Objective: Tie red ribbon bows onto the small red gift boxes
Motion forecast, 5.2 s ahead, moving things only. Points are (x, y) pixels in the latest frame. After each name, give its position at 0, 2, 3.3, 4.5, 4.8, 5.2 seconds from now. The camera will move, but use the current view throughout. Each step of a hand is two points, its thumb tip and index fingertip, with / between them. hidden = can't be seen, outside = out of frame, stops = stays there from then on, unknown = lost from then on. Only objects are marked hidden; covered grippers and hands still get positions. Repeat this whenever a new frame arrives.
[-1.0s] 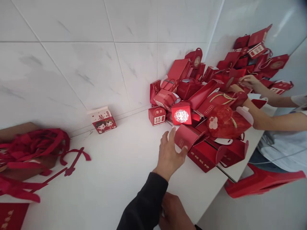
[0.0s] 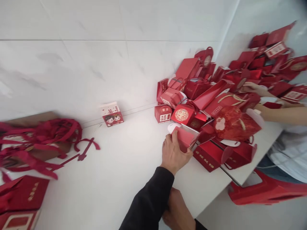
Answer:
small red gift box with gold characters: (185, 137) (116, 180) (138, 214) (134, 226) (136, 224) (138, 224)
red satin ribbon: hidden (141, 226) (144, 198) (142, 220) (153, 228) (153, 212)
left hand: (188, 149)/(177, 130) outside/(126, 215) (134, 224)/(138, 195) (138, 218)/(143, 221) (133, 221)/(137, 217) (143, 220)/(146, 217)

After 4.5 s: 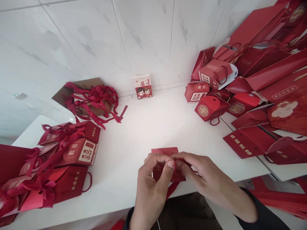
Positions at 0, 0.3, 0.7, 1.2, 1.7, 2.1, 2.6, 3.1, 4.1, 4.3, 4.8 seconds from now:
red satin ribbon: (174, 163) (182, 171) (183, 163) (181, 166) (180, 168) (173, 167) (163, 166) (162, 167) (156, 165) (166, 165) (167, 162)
left hand: (172, 160)/(174, 164) (166, 161)/(169, 161) (172, 165)/(174, 165) (173, 167)/(174, 158) (169, 164)/(173, 163) (164, 166)/(162, 160) (155, 168)/(146, 157) (155, 171)/(147, 157) (116, 162)/(115, 164) (135, 177)/(143, 187) (148, 155)/(156, 148)
right hand: (175, 162)/(166, 162) (180, 153)/(181, 169) (181, 153)/(186, 171) (181, 161)/(188, 175) (177, 158)/(180, 172) (169, 160)/(167, 164) (161, 161)/(163, 169) (158, 161)/(161, 170) (167, 166)/(166, 164) (168, 168)/(164, 162) (168, 165)/(161, 160)

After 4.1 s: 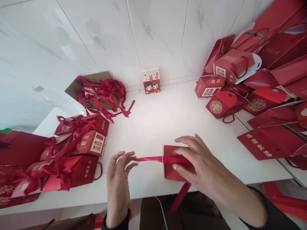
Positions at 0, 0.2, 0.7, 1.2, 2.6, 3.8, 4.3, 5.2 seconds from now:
small red gift box with gold characters: (178, 164) (181, 164) (179, 159) (179, 162) (179, 162) (183, 167) (187, 168) (191, 166)
red satin ribbon: (166, 160) (176, 160) (177, 158) (177, 164) (178, 163) (177, 162) (170, 165) (182, 159)
left hand: (126, 154)/(125, 155) (144, 170)/(151, 180) (158, 149)/(165, 142) (144, 148)/(149, 154) (166, 167)/(157, 144) (173, 163)/(178, 149) (164, 162)/(167, 151) (174, 158)/(179, 158)
right hand: (176, 161)/(176, 159) (178, 163)/(174, 157) (178, 160)/(171, 154) (182, 165)/(172, 156) (199, 166)/(198, 157) (203, 162)/(199, 164) (210, 159)/(209, 162) (207, 155)/(202, 157)

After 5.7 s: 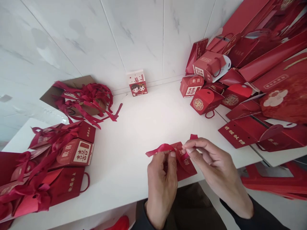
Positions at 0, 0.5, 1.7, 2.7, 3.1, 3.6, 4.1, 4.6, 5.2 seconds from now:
small red gift box with gold characters: (178, 162) (180, 163) (180, 162) (182, 159) (180, 161) (175, 163) (176, 169) stops
red satin ribbon: (172, 151) (170, 147) (170, 152) (179, 149) (179, 155) (174, 160) (173, 165) (170, 170) (174, 168)
left hand: (173, 152)/(178, 160) (174, 148)/(179, 162) (169, 154)/(175, 154) (168, 153)/(170, 151) (157, 156)/(161, 159) (153, 164)/(161, 162) (156, 167)/(157, 161) (181, 185)/(173, 164) (152, 167)/(157, 168)
right hand: (185, 147)/(182, 149) (178, 146)/(166, 136) (175, 153)/(173, 158) (185, 149)/(204, 157) (200, 136)/(203, 151) (197, 138)/(199, 150) (189, 143)/(190, 152) (180, 170)/(176, 171) (187, 161)/(183, 154)

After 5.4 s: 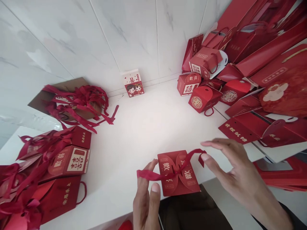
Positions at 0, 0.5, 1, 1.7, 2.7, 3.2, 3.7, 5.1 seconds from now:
small red gift box with gold characters: (178, 172) (178, 172) (177, 173) (178, 173) (177, 171) (176, 171) (176, 168) (170, 168)
red satin ribbon: (176, 172) (176, 172) (177, 170) (176, 164) (175, 170) (171, 169) (168, 163) (171, 164)
left hand: (153, 180)/(153, 165) (139, 161)/(150, 155) (168, 176)/(163, 184) (151, 155)/(154, 150) (141, 175)/(152, 196) (154, 165)/(157, 170) (163, 163)/(165, 156) (157, 163)/(157, 163)
right hand: (200, 156)/(198, 148) (187, 150)/(188, 159) (187, 160)/(187, 163) (184, 145)/(180, 143) (190, 143)/(189, 146) (181, 154)/(182, 157) (180, 162)/(175, 159) (189, 160)/(187, 164)

